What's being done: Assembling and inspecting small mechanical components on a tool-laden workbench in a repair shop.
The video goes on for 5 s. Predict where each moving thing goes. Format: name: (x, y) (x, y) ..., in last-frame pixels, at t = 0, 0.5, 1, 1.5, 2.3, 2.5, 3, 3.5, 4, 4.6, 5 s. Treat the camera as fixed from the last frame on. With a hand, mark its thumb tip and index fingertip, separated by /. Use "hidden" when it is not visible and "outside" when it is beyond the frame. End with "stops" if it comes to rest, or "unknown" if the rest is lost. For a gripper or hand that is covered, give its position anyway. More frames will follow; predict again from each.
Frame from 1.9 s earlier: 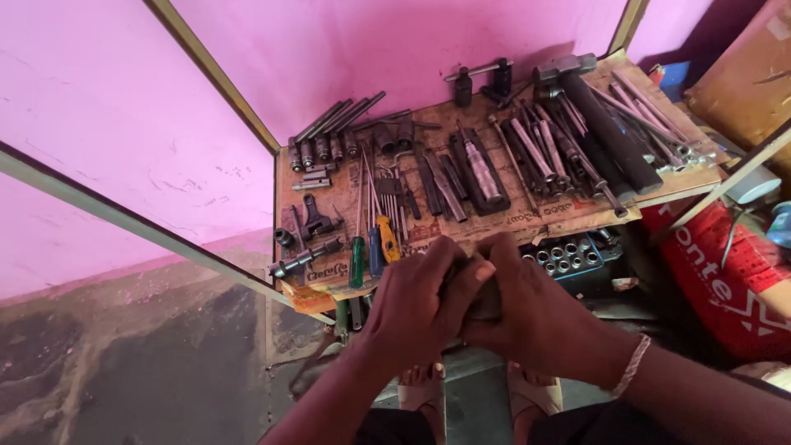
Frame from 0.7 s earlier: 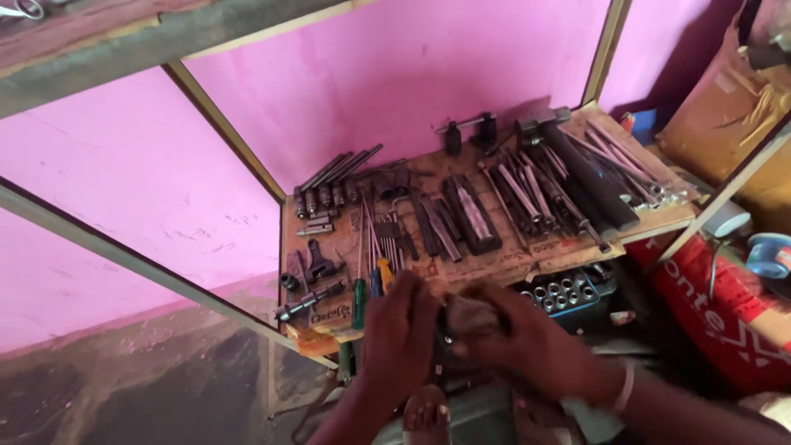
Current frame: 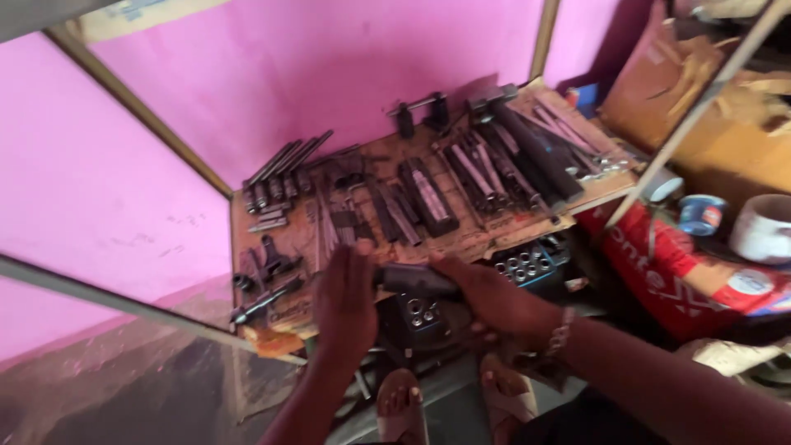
dirty brown rag: (525, 350) (474, 255) (440, 275) (478, 333) (443, 322) (454, 292) (434, 334) (473, 224) (472, 224) (473, 258) (493, 219)
long dark cylindrical puller with T-bar: (414, 279) (414, 283) (400, 274) (423, 287) (398, 317) (389, 288) (393, 320) (428, 244) (428, 244) (428, 274) (450, 242)
left hand: (364, 268)/(360, 254) (373, 248)/(375, 273) (363, 239)/(367, 270) (370, 246)/(380, 269) (332, 222)/(378, 247) (312, 227)/(352, 227) (339, 248)/(407, 294) (357, 282)/(416, 292) (348, 268)/(385, 250) (373, 259)/(413, 255) (361, 273)/(411, 243)
right hand: (446, 270)/(435, 280) (448, 279)/(445, 274) (437, 305)/(438, 270) (438, 256)/(444, 253) (440, 352)/(417, 303) (438, 319)/(446, 303) (423, 353)/(409, 319) (460, 242)/(461, 249) (462, 243)/(456, 242) (465, 266)/(455, 256) (481, 242)/(473, 233)

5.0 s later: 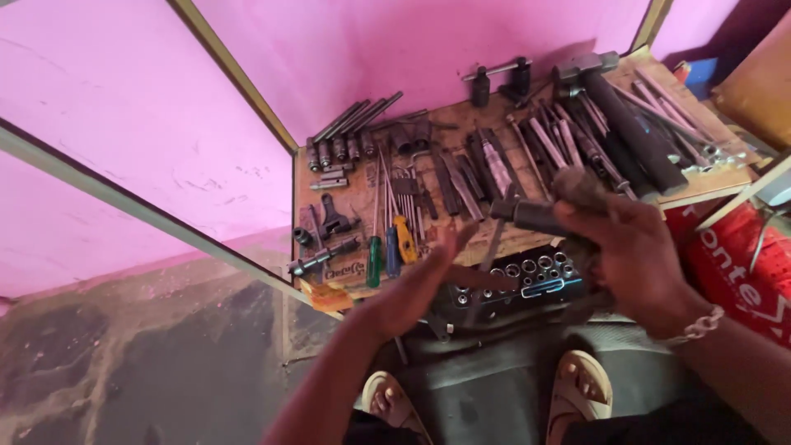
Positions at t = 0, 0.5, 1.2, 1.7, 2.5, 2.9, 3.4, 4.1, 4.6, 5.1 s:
dirty brown rag: (581, 194) (568, 196) (553, 228) (559, 213) (559, 229) (542, 241) (571, 235) (576, 211) (580, 215) (503, 281)
long dark cylindrical puller with T-bar: (525, 215) (517, 225) (508, 254) (514, 239) (500, 248) (493, 265) (518, 258) (526, 246) (524, 217) (467, 240)
left hand: (434, 236)/(482, 212) (415, 215)/(472, 219) (464, 250)/(477, 225) (418, 223)/(482, 215) (435, 250)/(455, 231) (442, 278)/(479, 214) (454, 289)/(481, 252) (495, 348)/(547, 324) (480, 241)/(505, 263) (464, 229)/(475, 252)
right hand: (563, 219)/(553, 208) (555, 217)/(543, 201) (552, 242)/(538, 227) (546, 237)/(538, 231) (534, 247)/(539, 257) (536, 276)/(522, 256) (551, 269)/(556, 258) (558, 238)/(552, 215) (555, 235)/(565, 206) (495, 303)/(492, 256)

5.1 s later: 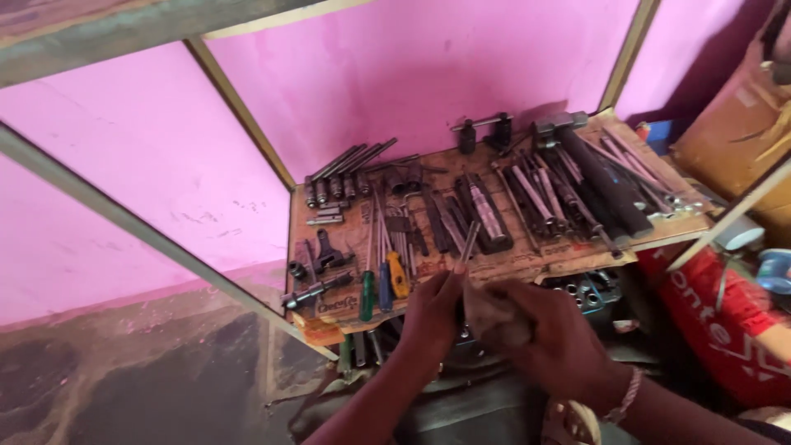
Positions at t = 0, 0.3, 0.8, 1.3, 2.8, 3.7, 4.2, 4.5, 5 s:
dirty brown rag: (497, 316) (540, 255) (522, 364) (490, 349) (378, 243) (390, 249) stops
long dark cylindrical puller with T-bar: (463, 278) (472, 322) (433, 280) (489, 288) (467, 171) (437, 156) (431, 159) (433, 167) (432, 176)
left hand: (461, 268)/(470, 289) (455, 275)/(448, 297) (399, 252)/(405, 263) (462, 266)/(455, 285) (391, 250)/(386, 247) (402, 261)/(401, 259) stops
right hand: (490, 337)/(487, 292) (548, 264)/(542, 265) (483, 308)/(489, 333) (493, 309)/(479, 308) (449, 174)/(452, 183) (432, 148)/(442, 151) (427, 147)/(441, 150) (429, 158)/(443, 156) (429, 169)/(430, 162)

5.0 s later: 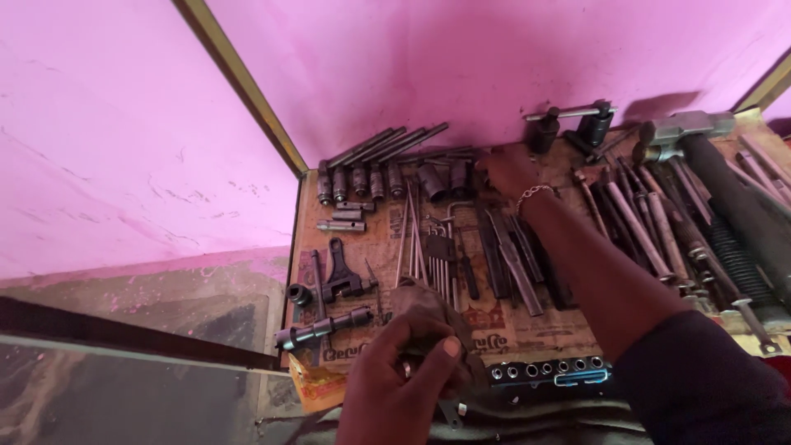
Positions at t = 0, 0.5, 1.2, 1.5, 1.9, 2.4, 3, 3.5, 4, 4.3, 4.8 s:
dirty brown rag: (433, 314) (427, 306) (423, 304) (428, 323) (442, 369) (445, 381) (441, 379) (435, 380) stops
long dark cylindrical puller with T-bar: (480, 173) (473, 145) (475, 155) (490, 165) stops
short dark cylindrical puller with T-bar: (541, 133) (541, 133) (541, 133) (541, 133) (558, 125) (522, 163) stops
black puller with shiny sliding bar: (595, 124) (595, 124) (595, 124) (595, 124) (595, 124) (595, 124) (595, 126) (595, 112) (541, 149) (536, 150) (532, 150)
left hand: (448, 344)/(447, 334) (450, 336)/(450, 334) (442, 338)/(442, 327) (437, 333)/(434, 324) (456, 354)/(444, 327) (454, 347)/(440, 318) (446, 341)/(432, 320) (436, 337)/(422, 317) stops
right hand: (478, 165)/(479, 155) (472, 144)/(484, 139) (472, 161)/(483, 152) (524, 122)/(539, 121) (540, 136)/(560, 127) (506, 161)/(545, 157) (592, 127)/(623, 102) (586, 118)/(604, 101) (532, 144)/(551, 146) (528, 141)/(547, 131) (530, 156)/(532, 136)

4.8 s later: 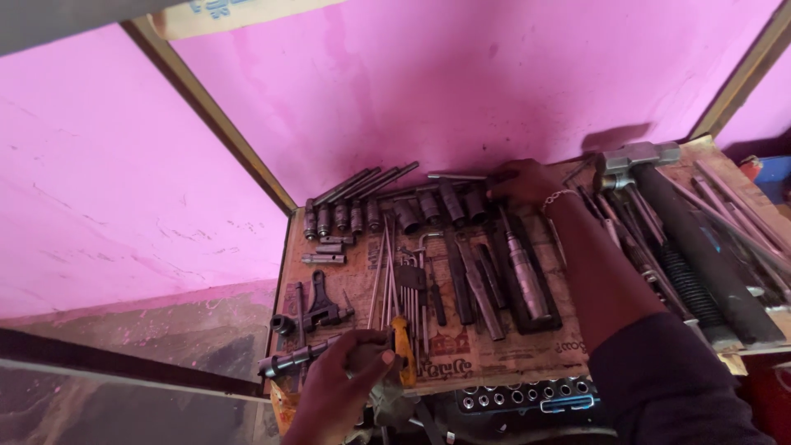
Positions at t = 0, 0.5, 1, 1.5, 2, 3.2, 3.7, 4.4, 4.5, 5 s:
dirty brown rag: (389, 396) (384, 390) (387, 391) (386, 391) (387, 399) (392, 389) (377, 320) (344, 341) (322, 344) (349, 402)
small black bolt puller with thin bar: (573, 174) (538, 169) (540, 131) (542, 132) (528, 158) (508, 175) (499, 187) (466, 230) stops
left hand: (388, 358)/(378, 342) (388, 350)/(377, 340) (388, 352)/(382, 335) (387, 353)/(380, 337) (388, 353)/(377, 338) (388, 349)/(381, 334) (358, 329)/(352, 307) (348, 338)/(314, 283) (333, 325)/(322, 287) (294, 348)/(369, 361)
right hand: (491, 193)/(494, 175) (535, 172)/(546, 157) (536, 136)/(540, 126) (552, 127)/(546, 127) (552, 159)/(534, 170) (505, 165)/(518, 188) (457, 192)/(449, 181) (344, 287)/(318, 292) (321, 326)/(285, 324) (336, 421)/(347, 383)

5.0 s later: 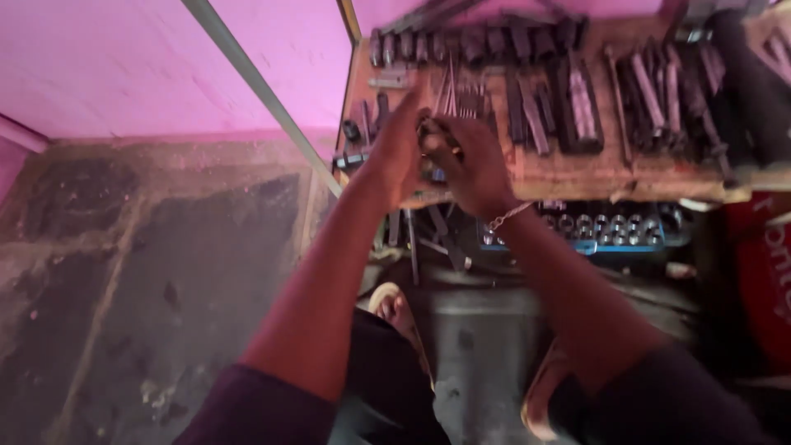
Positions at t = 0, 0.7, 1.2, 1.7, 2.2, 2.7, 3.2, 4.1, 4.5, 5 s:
dirty brown rag: (435, 136) (470, 342) hidden hidden hidden hidden hidden hidden hidden hidden
Y-shaped steel holder wrench: (412, 245) (412, 245) (412, 245) (419, 243) (430, 249) (433, 310) stops
metal band loop wrench: hidden hidden hidden hidden hidden hidden hidden (409, 343) (369, 327) (369, 327)
left hand: (397, 77)/(451, 114) (379, 154)/(383, 172) (369, 172)/(367, 183) (348, 155)/(355, 164) (375, 172)/(368, 176) (381, 179)/(374, 174) (308, 151)/(315, 155) (365, 213)/(358, 212) (321, 196)/(319, 198) (318, 205)/(321, 209)
right hand: (429, 140)/(435, 122) (455, 325)/(459, 315) (424, 258)/(449, 233) (417, 257)/(437, 238) (429, 279)/(437, 281) (439, 305)/(457, 309) (374, 205)/(393, 197) (439, 346)/(454, 359) (441, 246)/(465, 227) (427, 243)/(441, 241)

